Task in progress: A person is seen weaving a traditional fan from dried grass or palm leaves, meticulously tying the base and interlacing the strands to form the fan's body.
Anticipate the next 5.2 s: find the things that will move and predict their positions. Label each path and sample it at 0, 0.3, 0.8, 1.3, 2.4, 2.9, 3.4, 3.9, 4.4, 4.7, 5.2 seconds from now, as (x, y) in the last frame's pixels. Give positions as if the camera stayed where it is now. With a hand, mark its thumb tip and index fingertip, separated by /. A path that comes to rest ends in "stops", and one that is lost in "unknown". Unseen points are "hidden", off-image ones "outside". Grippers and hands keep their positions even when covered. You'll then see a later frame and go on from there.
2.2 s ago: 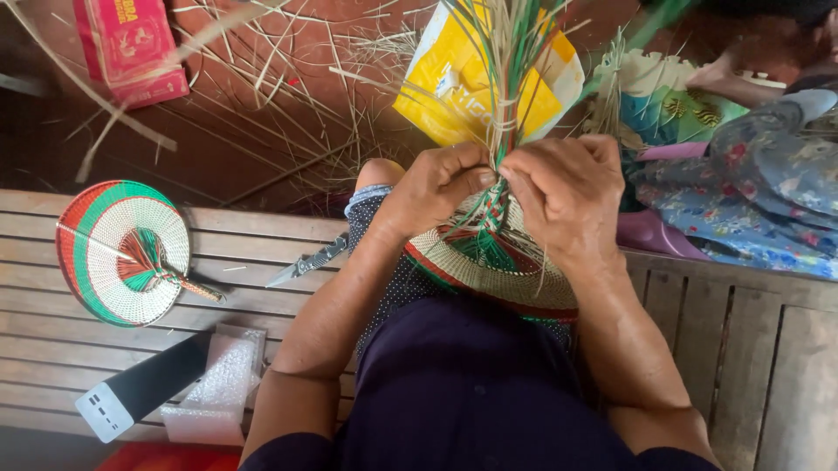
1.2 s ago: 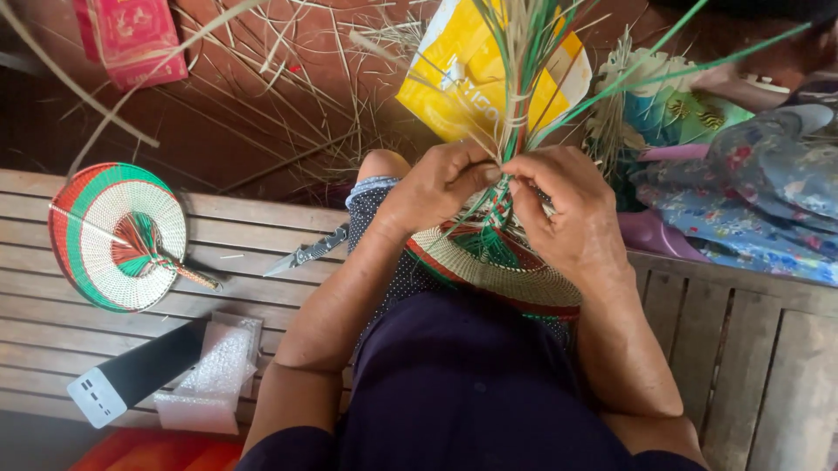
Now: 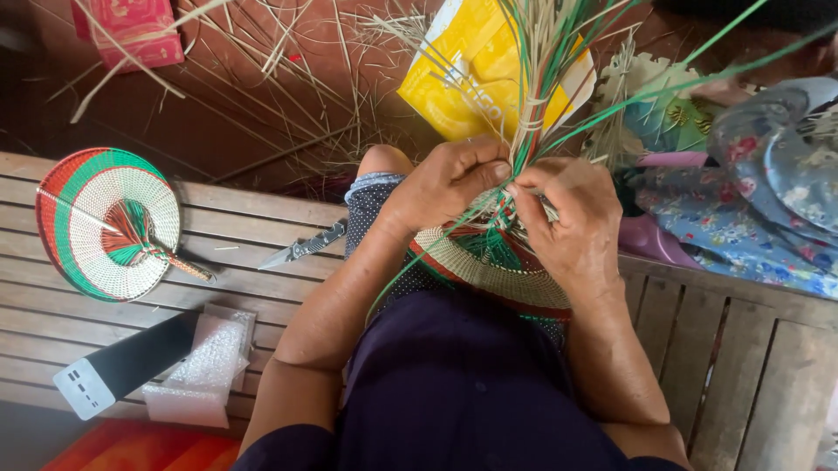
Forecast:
left hand: (505, 174)/(508, 183) (507, 174)/(515, 181) (512, 184)/(517, 184) (505, 184)/(492, 196) (503, 185)/(490, 197) (497, 178)/(495, 193) (506, 179)/(501, 190) (501, 177)/(510, 186) (500, 179)/(502, 188) (507, 184)/(504, 191) (495, 189)/(492, 193)
right hand: (507, 181)/(514, 180) (518, 195)/(521, 204) (527, 159)/(525, 163) (543, 181)/(536, 172) (509, 201)/(494, 207) (581, 143)/(589, 149) (565, 160)/(553, 137) (525, 162)/(513, 159) (480, 219)/(473, 215) (508, 216)/(491, 222) (524, 230)/(518, 221)

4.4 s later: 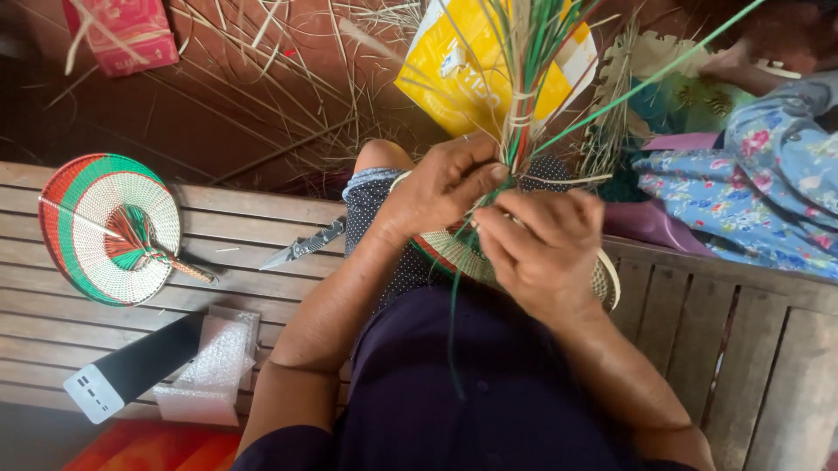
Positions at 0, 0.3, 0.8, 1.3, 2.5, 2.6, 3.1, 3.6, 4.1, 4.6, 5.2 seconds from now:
unfinished woven fan with long loose strands: (479, 233) (486, 232) (496, 234) (500, 240) (502, 241) (502, 242) (500, 239) (492, 239) (512, 237) (457, 185) (493, 210)
left hand: (498, 172)/(500, 181) (505, 177)/(502, 184) (492, 182)/(490, 186) (486, 195)/(492, 187) (487, 210)/(492, 192) (479, 207)/(489, 203) (487, 200)/(481, 194) (490, 191)/(493, 189) (484, 193)/(489, 172) (431, 90)/(420, 91) (498, 144)/(518, 139)
right hand: (478, 214)/(470, 211) (507, 210)/(489, 216) (524, 224)/(517, 214) (586, 152)/(586, 157) (518, 173)/(534, 169) (505, 164)/(512, 167) (529, 199)/(543, 186) (505, 201)/(504, 178) (496, 147)/(492, 142) (444, 287)/(444, 221) (525, 153)/(534, 134)

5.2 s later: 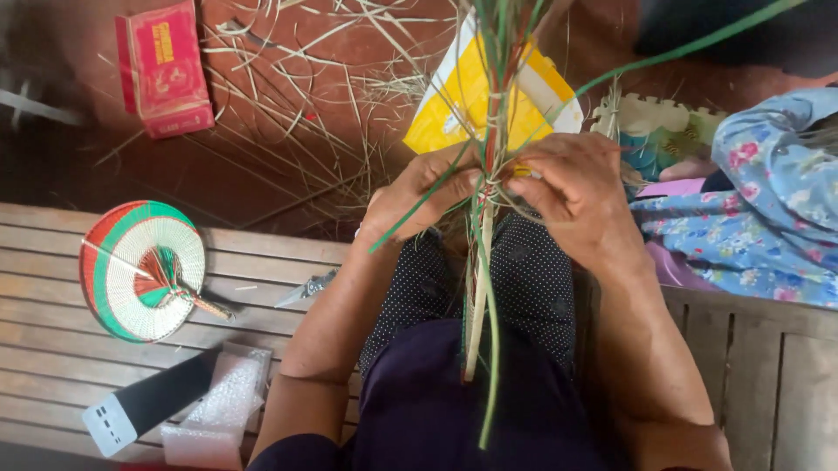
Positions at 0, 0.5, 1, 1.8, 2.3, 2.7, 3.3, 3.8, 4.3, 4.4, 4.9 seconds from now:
left hand: (483, 180)/(499, 175) (479, 183)/(508, 131) (475, 173)/(495, 166) (489, 173)/(504, 162) (497, 176)/(499, 178) (489, 168)/(490, 176) (503, 175)/(504, 180) (507, 179)/(520, 166) (464, 138)/(488, 121) (460, 156)/(486, 143) (463, 196)/(482, 178)
right hand: (506, 187)/(513, 171) (515, 139)/(507, 123) (528, 162)/(517, 150) (479, 219)/(468, 203) (510, 196)/(492, 189) (526, 185)/(494, 181) (505, 183)/(510, 176) (520, 142)/(514, 140) (542, 144)/(527, 143) (540, 162)/(520, 132) (490, 199)/(477, 171)

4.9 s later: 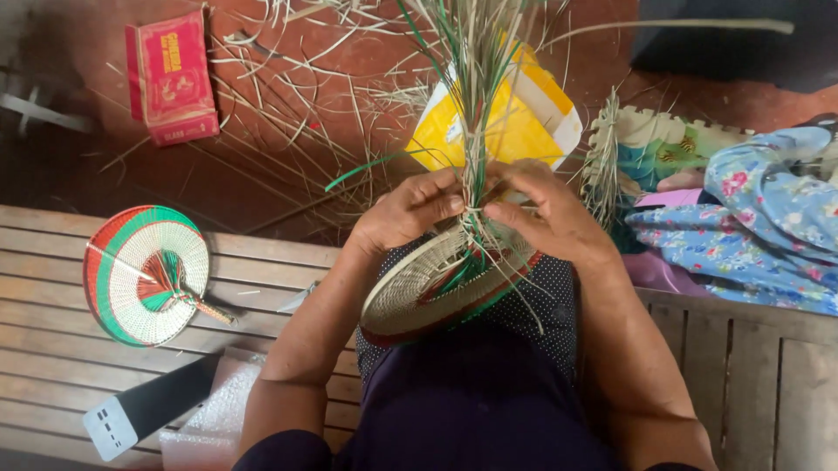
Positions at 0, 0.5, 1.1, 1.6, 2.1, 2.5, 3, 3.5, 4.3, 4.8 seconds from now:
left hand: (462, 205)/(481, 188) (455, 205)/(475, 180) (470, 201)/(480, 198) (475, 201)/(484, 199) (474, 206)/(467, 214) (472, 205)/(465, 217) (480, 209)/(485, 209) (467, 206)/(467, 221) (469, 210)/(476, 213) (467, 209)/(483, 204)
right hand: (488, 209)/(476, 181) (481, 164)/(485, 177) (474, 187)/(464, 173) (443, 209)/(433, 215) (482, 268)/(471, 265) (472, 215)/(469, 205) (489, 185)/(479, 185) (505, 190)/(477, 167) (510, 183)/(483, 171) (495, 206)/(469, 202)

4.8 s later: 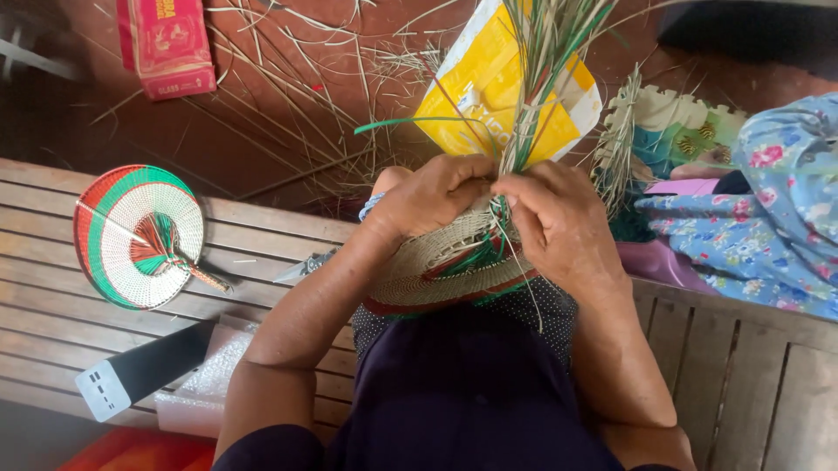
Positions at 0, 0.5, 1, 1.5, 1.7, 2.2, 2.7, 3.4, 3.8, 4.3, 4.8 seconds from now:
left hand: (482, 188)/(500, 184) (486, 188)/(505, 184) (487, 185)/(507, 181) (488, 187)/(506, 184) (490, 192)/(510, 187) (498, 194)/(499, 208) (499, 201)/(492, 218) (496, 197)/(488, 212) (499, 195)/(490, 210) (496, 198)/(501, 209) (498, 199)/(490, 213)
right hand: (517, 188)/(489, 182) (537, 178)/(510, 159) (494, 193)/(492, 170) (503, 197)/(498, 179) (502, 206)/(499, 189) (499, 211)/(496, 200) (511, 210)/(505, 208) (543, 181)/(530, 172) (526, 172)/(523, 154) (541, 180)/(521, 168) (531, 176)/(518, 161)

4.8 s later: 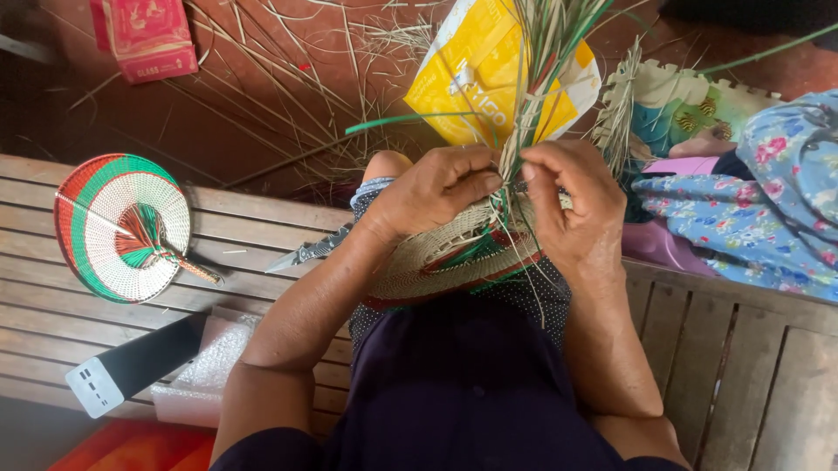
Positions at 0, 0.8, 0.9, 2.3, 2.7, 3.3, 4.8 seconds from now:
unfinished woven fan with long loose strands: (487, 237) (482, 231) (478, 231) (415, 197) (421, 193) (428, 195) (475, 230)
left hand: (500, 187)/(491, 201) (488, 184)/(486, 193) (478, 177)/(480, 184) (376, 145)/(389, 142) (383, 144)/(394, 138) (389, 144)/(401, 139) (480, 178)/(495, 182)
right hand: (536, 163)/(522, 147) (544, 179)/(539, 141) (536, 181)/(528, 148) unknown

